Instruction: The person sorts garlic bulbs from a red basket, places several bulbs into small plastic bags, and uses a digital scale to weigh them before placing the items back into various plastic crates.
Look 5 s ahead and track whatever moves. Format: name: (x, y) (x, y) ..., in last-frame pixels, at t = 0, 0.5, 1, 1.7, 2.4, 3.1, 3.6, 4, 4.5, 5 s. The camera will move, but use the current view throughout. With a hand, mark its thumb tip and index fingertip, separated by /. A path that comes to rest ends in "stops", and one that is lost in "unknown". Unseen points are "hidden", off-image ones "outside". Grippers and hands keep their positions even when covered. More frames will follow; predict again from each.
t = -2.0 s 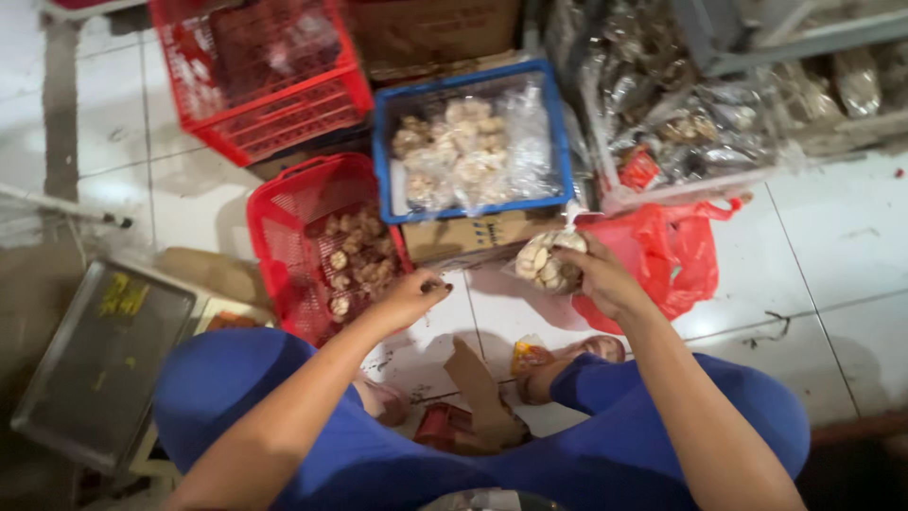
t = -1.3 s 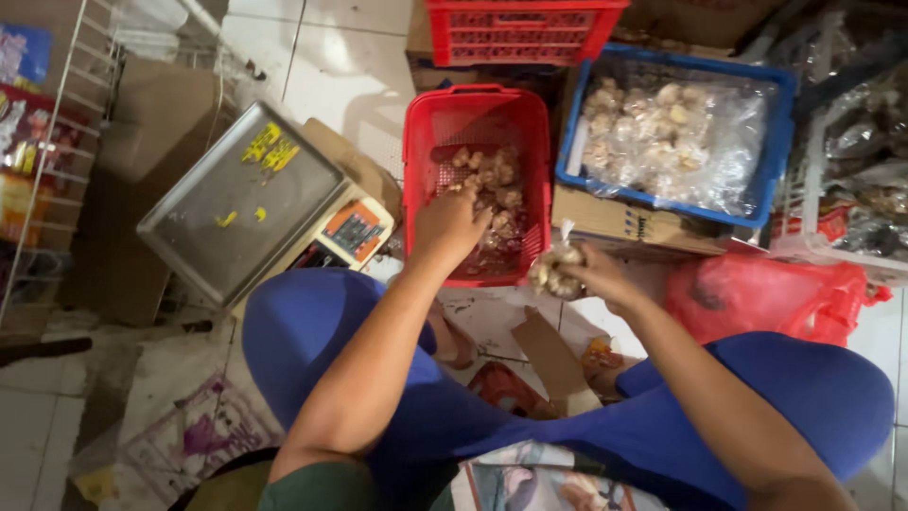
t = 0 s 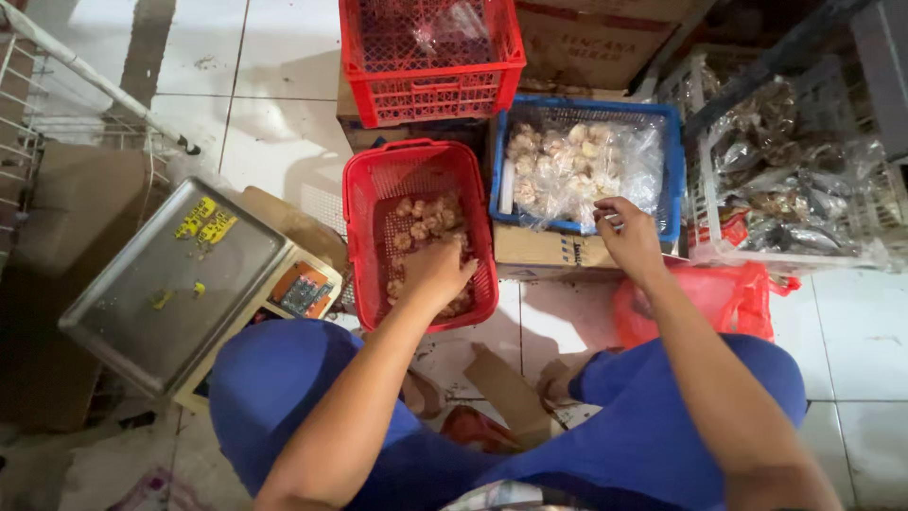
small clear plastic bag of garlic: hidden hidden (660, 137) (499, 250) (464, 225) (348, 162) (335, 170) (358, 166) (388, 184) (271, 175)
large white garlic bulb: hidden hidden hidden hidden hidden hidden hidden (403, 152) (386, 167) hidden
left hand: (476, 262)/(454, 245) (489, 325)/(480, 305) (474, 325)/(472, 320) (502, 236)/(502, 240) (436, 205)/(449, 204) (320, 159)/(326, 159) (305, 166)/(311, 166) (338, 154)/(345, 163) (382, 147)/(385, 147) (237, 148)/(236, 148)
right hand: (599, 218)/(597, 202) (602, 199)/(620, 153) (658, 139)/(661, 117) (507, 256)/(506, 227) (486, 224)/(489, 222) (439, 224)/(437, 214) (428, 218)/(430, 205) (409, 169)/(412, 135) (400, 177)/(390, 154) (297, 168)/(293, 167)

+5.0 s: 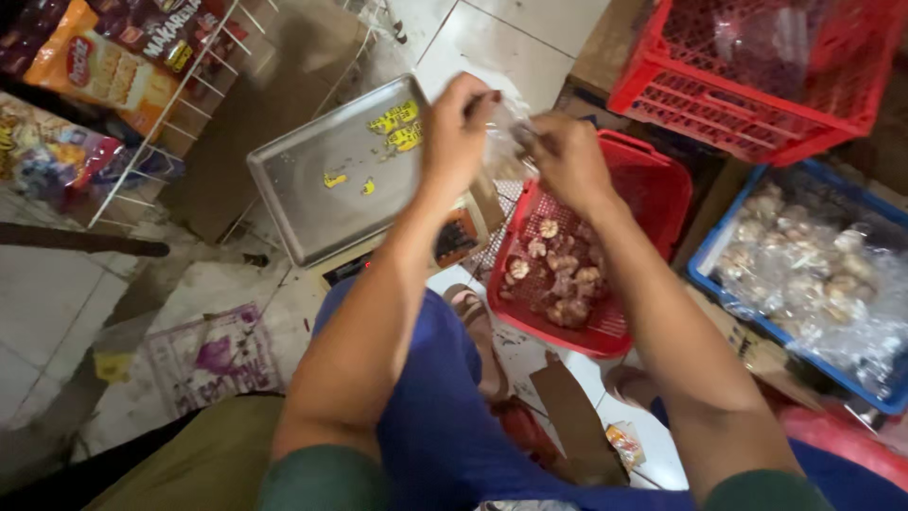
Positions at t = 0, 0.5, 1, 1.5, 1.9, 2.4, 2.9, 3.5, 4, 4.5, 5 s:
small clear plastic bag of garlic: (505, 139) (427, 177) (426, 187) (594, 254) (771, 308) (624, 352) (619, 347) (698, 353) (748, 382) (704, 332) (711, 341)
left hand: (495, 99)/(492, 98) (453, 197)/(428, 176) (476, 189)/(453, 178) (597, 177)/(608, 187) (740, 321)/(720, 310) (658, 330)/(663, 325) (631, 343)/(612, 340) (713, 334)/(709, 322) (732, 329)/(739, 324) (712, 306)/(731, 299) (724, 314)/(717, 304)
right hand: (531, 143)/(526, 139) (497, 226)/(490, 181) (465, 238)/(464, 205) (598, 222)/(588, 213) (856, 293)/(855, 280) (716, 391)/(715, 340) (710, 391)/(731, 336) (765, 314)/(757, 318) (719, 333)/(715, 315) (723, 322)/(720, 319) (719, 323)/(721, 314)

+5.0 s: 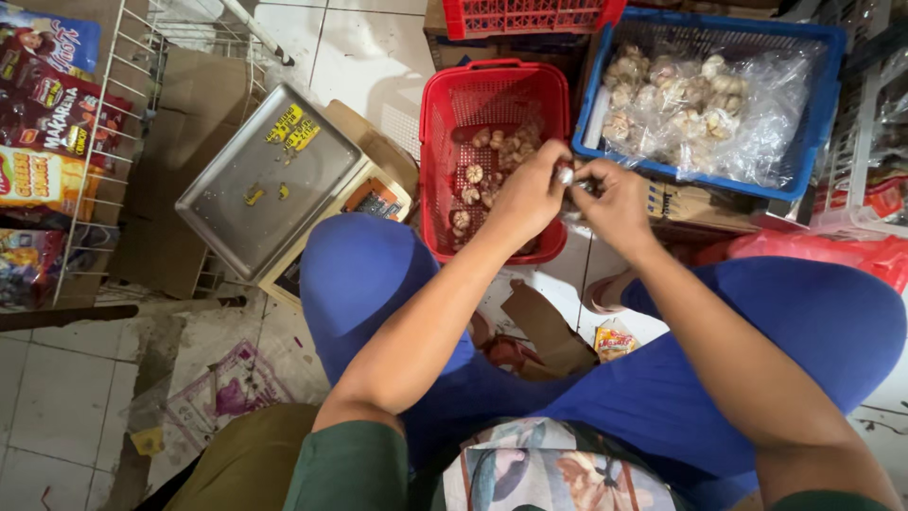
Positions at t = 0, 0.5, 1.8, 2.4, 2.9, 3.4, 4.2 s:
small clear plastic bag of garlic: (573, 203) (578, 200) (593, 194) (579, 205) (571, 191) (580, 191) (545, 218)
left hand: (566, 174)/(559, 168) (574, 172)/(573, 168) (583, 185)/(589, 167) (576, 171)/(575, 172) (572, 159)/(571, 160) (574, 191)/(581, 184) (562, 208)/(559, 200)
right hand: (577, 186)/(574, 177) (587, 179)/(590, 176) (601, 176)/(604, 166) (588, 183)/(594, 168) (579, 188)/(582, 164) (574, 196)/(571, 168) (583, 190)/(581, 184)

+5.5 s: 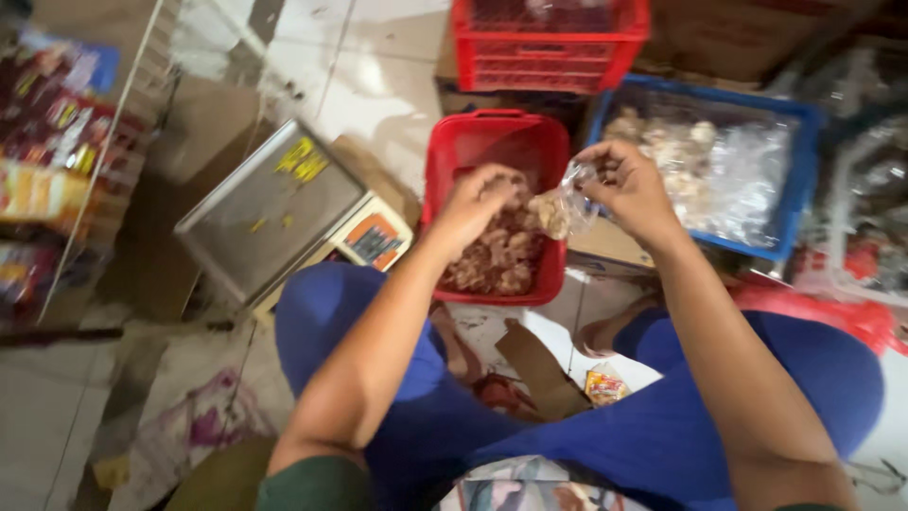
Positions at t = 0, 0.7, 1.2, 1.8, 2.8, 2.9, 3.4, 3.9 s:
small clear plastic bag of garlic: (562, 207) (319, 169) (328, 173) (336, 173) (331, 178) (329, 171) (332, 187) (332, 187)
garlic bulb with loose skin: hidden hidden hidden hidden hidden hidden (503, 205) (541, 221)
left hand: (512, 190)/(517, 181) (358, 202)/(340, 180) (363, 206)/(348, 190) (380, 208)/(356, 184) (386, 205)/(368, 189) (389, 195)/(370, 173) (496, 201)/(490, 189) (528, 206)/(532, 199)
right hand: (582, 185)/(581, 163) (361, 180)/(350, 178) (401, 193)/(383, 170) (399, 202)/(391, 195) (487, 262)/(485, 249) (481, 260)/(482, 247) (498, 223)/(495, 202) (538, 235)/(538, 209)

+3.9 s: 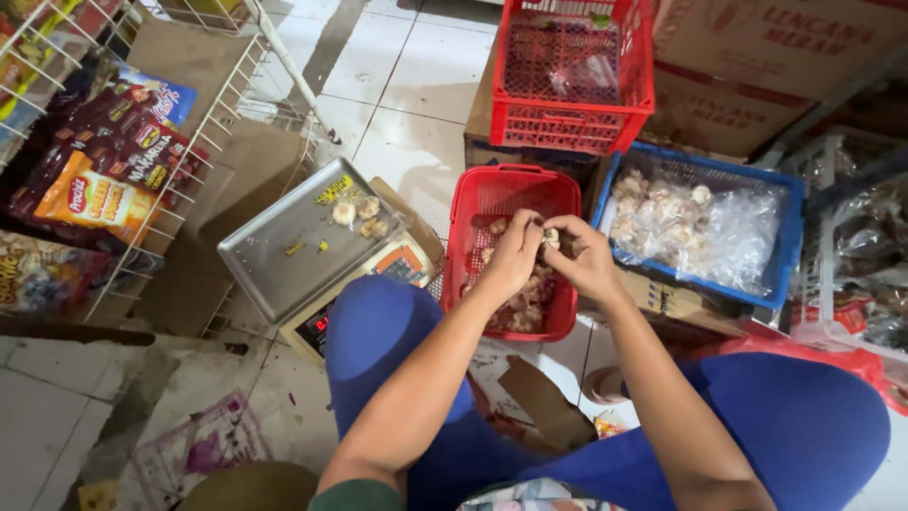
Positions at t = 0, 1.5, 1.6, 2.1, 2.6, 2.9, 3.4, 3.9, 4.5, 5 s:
garlic bulb with loose skin: (549, 238) (541, 220) (539, 219) (536, 225) (536, 229) (537, 234) (526, 230) (531, 234) (537, 238) (519, 237)
left hand: (538, 224)/(541, 220) (534, 217)/(540, 207) (532, 215)/(535, 209) (525, 210)/(530, 218) (525, 214)/(531, 227) (528, 213)/(537, 231) (518, 207)/(524, 215) (520, 214)/(527, 223) (524, 218)/(530, 213) (505, 221)/(510, 219)
right hand: (546, 250)/(547, 227) (566, 220)/(562, 201) (559, 217)/(553, 199) (543, 226)/(544, 214) (541, 231)/(544, 236) (552, 227)/(550, 238) (558, 217)/(556, 219) (537, 225)/(537, 238) (559, 231)/(547, 243) (542, 238)/(531, 220)

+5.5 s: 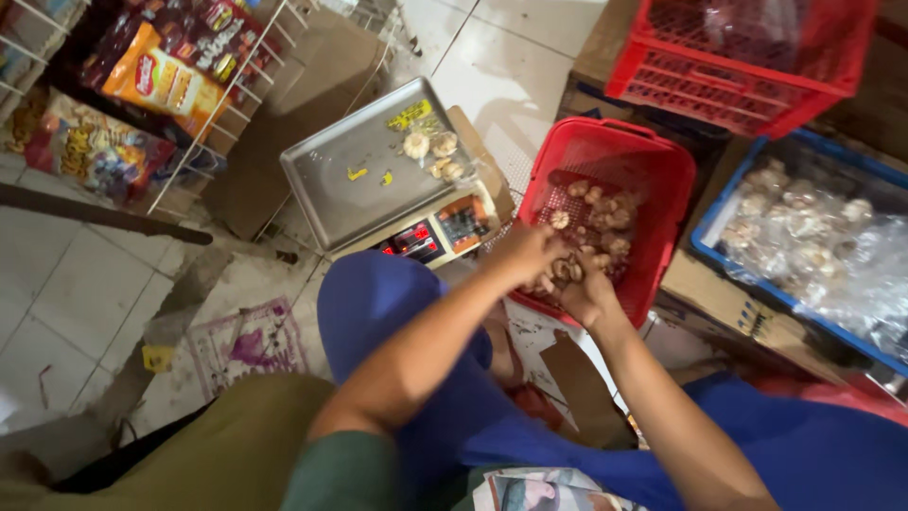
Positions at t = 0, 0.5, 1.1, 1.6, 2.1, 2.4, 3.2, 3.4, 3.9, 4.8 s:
small clear plastic bag of garlic: (434, 152) (432, 145) (427, 135) (435, 142) (478, 169) (588, 249) (718, 300) (709, 319) (681, 317) (589, 325)
left hand: (558, 245)/(546, 242) (470, 183)/(460, 167) (455, 156)/(445, 144) (472, 184)/(453, 165) (489, 154)/(483, 158) (576, 199)/(575, 214) (696, 287)/(712, 269) (705, 279)/(714, 280) (696, 276)/(695, 280) (627, 318)/(624, 308)
right hand: (582, 253)/(566, 251) (501, 190)/(488, 179) (462, 150)/(457, 152) (503, 182)/(495, 177) (512, 192)/(525, 152) (582, 230)/(580, 202) (750, 244)/(742, 243) (792, 224)/(784, 226) (707, 252)/(684, 245) (661, 326)/(646, 310)

